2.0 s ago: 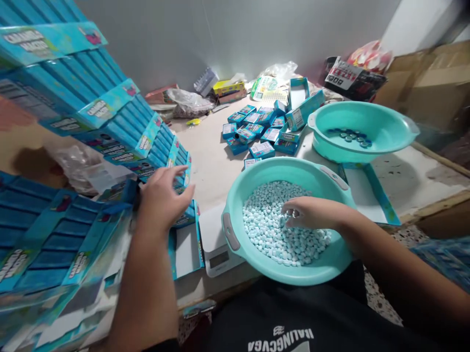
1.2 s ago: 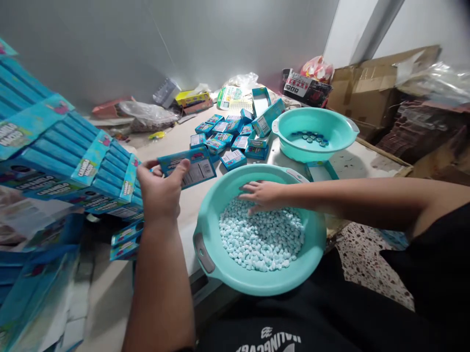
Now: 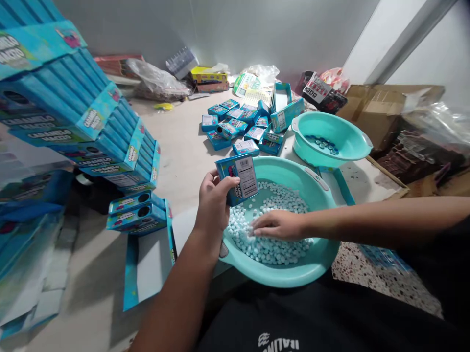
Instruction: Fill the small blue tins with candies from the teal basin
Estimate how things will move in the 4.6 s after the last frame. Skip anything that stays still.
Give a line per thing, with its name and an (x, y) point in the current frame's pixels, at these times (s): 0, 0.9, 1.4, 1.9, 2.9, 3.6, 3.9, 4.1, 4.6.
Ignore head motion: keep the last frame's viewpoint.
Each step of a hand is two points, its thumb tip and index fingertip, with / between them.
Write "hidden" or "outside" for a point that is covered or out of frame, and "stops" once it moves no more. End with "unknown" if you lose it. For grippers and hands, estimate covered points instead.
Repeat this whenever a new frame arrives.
small blue candy tin: (239, 179) (225, 177) (231, 180) (234, 181) (258, 201) stops
left hand: (240, 177)/(229, 169) (234, 181)/(217, 158) (242, 187)/(229, 162) (243, 192)/(231, 165) (256, 212)/(247, 178) (262, 211)/(259, 197) (264, 211)/(261, 197) (267, 210)/(261, 198) (273, 207)/(262, 195)

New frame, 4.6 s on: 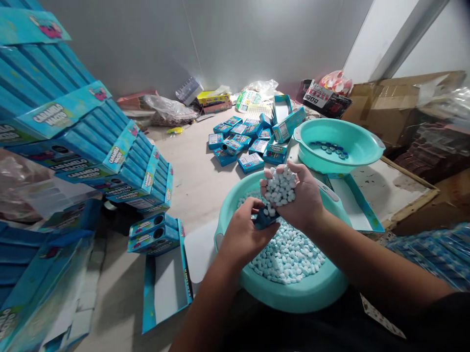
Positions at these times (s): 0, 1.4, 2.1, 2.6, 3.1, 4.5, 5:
small blue candy tin: (266, 218) (266, 218) (266, 214) (262, 217) (264, 214) (245, 201) (245, 198)
handful of pale blue candies: (281, 188) (270, 201) hidden hidden hidden hidden hidden
left hand: (279, 223)/(267, 211) (277, 226)/(269, 209) (271, 222)/(266, 209) (273, 223)/(268, 210) (272, 219)/(265, 208) (252, 199)/(233, 193) (257, 197)/(238, 191)
right hand: (286, 164)/(283, 173) (295, 161)/(287, 187) (281, 204)/(276, 208) (265, 209)/(264, 211) (264, 214)/(266, 206) (241, 247)/(239, 236) (247, 229)/(237, 245)

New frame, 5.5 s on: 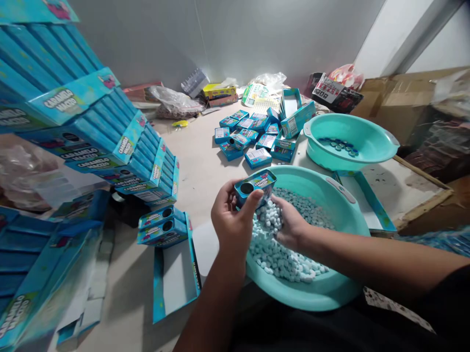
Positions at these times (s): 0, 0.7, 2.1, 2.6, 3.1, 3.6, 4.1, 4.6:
small blue candy tin: (255, 189) (274, 206) (273, 217) (268, 211) (265, 210) (263, 210) (257, 206) (250, 205)
handful of pale blue candies: (269, 215) (303, 179) hidden (273, 209) (273, 203) hidden hidden hidden
left hand: (260, 190)/(245, 182) (292, 214)/(274, 198) (295, 231)/(276, 218) (289, 215)/(270, 204) (283, 210)/(265, 199) (283, 209)/(267, 202) (271, 199)/(249, 195) (253, 190)/(233, 190)
right hand: (270, 192)/(265, 193) (306, 155)/(306, 159) unknown

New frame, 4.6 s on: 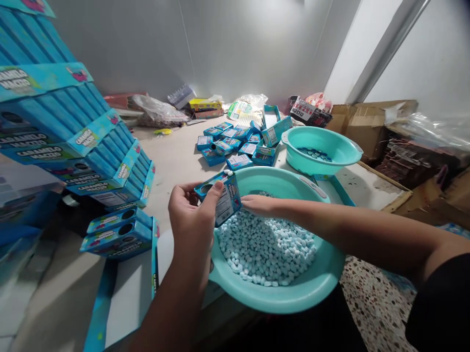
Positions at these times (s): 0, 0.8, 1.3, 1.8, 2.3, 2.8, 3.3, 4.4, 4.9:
small blue candy tin: (221, 198) (219, 192) (223, 194) (224, 197) (233, 200) (232, 203) (236, 203) (170, 230) (166, 237)
left hand: (223, 180)/(203, 183) (218, 179)/(197, 183) (220, 179)/(199, 182) (228, 181)/(207, 180) (242, 190)/(221, 186) (243, 191)/(223, 188) (248, 197)/(230, 193) (175, 216)/(158, 200) (153, 208)/(153, 200)
right hand: (229, 205)/(231, 216) (224, 225)/(217, 230) (247, 260)/(249, 254) (238, 201)/(238, 202) (238, 173)/(243, 178) (232, 181)/(246, 188) (228, 189)/(241, 195) (241, 259)/(227, 236) (264, 274)/(239, 247)

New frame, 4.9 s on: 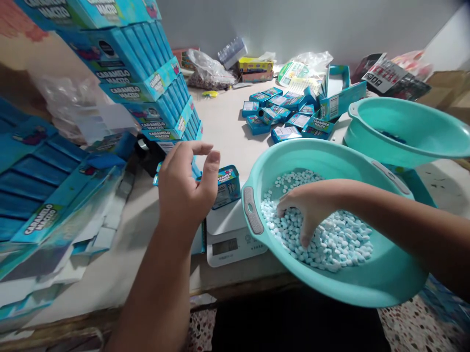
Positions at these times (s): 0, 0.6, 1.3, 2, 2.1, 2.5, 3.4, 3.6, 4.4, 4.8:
small blue candy tin: (224, 187) (224, 187) (229, 154) (246, 164) (251, 170) (225, 184) (225, 187) (225, 187) (225, 187) (223, 158)
left hand: (216, 155)/(215, 149) (230, 164)/(230, 164) (231, 168)/(224, 142) (242, 183)/(268, 174) (241, 181)/(260, 166) (230, 188)/(220, 165) (209, 154)/(212, 149) (212, 156)/(216, 151) (221, 167)/(213, 152) (226, 169)/(216, 140)
right hand: (305, 250)/(276, 219) (306, 244)/(291, 225) (302, 238)/(289, 222) (302, 242)/(292, 222) (302, 241)/(290, 221) (298, 240)/(286, 220) (294, 231)/(285, 214) (287, 221)/(283, 206) (278, 212)/(280, 203) (283, 217)/(281, 206)

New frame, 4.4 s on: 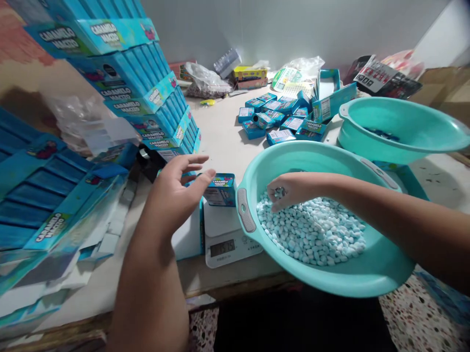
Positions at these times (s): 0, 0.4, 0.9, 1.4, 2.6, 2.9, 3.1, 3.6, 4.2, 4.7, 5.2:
small blue candy tin: (218, 190) (215, 162) (233, 169) (240, 168) (221, 188) stops
left hand: (214, 171)/(208, 157) (219, 173)/(209, 147) (235, 185)/(255, 175) (234, 180)/(238, 156) (193, 161)/(181, 145) (194, 162)/(184, 145) (198, 162)/(185, 143) (199, 163)/(191, 146) (200, 163)/(192, 147) (202, 163)/(195, 148) (202, 165)/(195, 148)
right hand: (272, 212)/(275, 203) (278, 217)/(276, 206) (279, 220)/(275, 207) (280, 219)/(276, 207) (268, 222)/(265, 218) (269, 221)/(265, 219) (268, 220)/(264, 219) (269, 220)/(265, 218) (267, 210)/(266, 211) (270, 197)/(278, 200) (277, 199)/(272, 198)

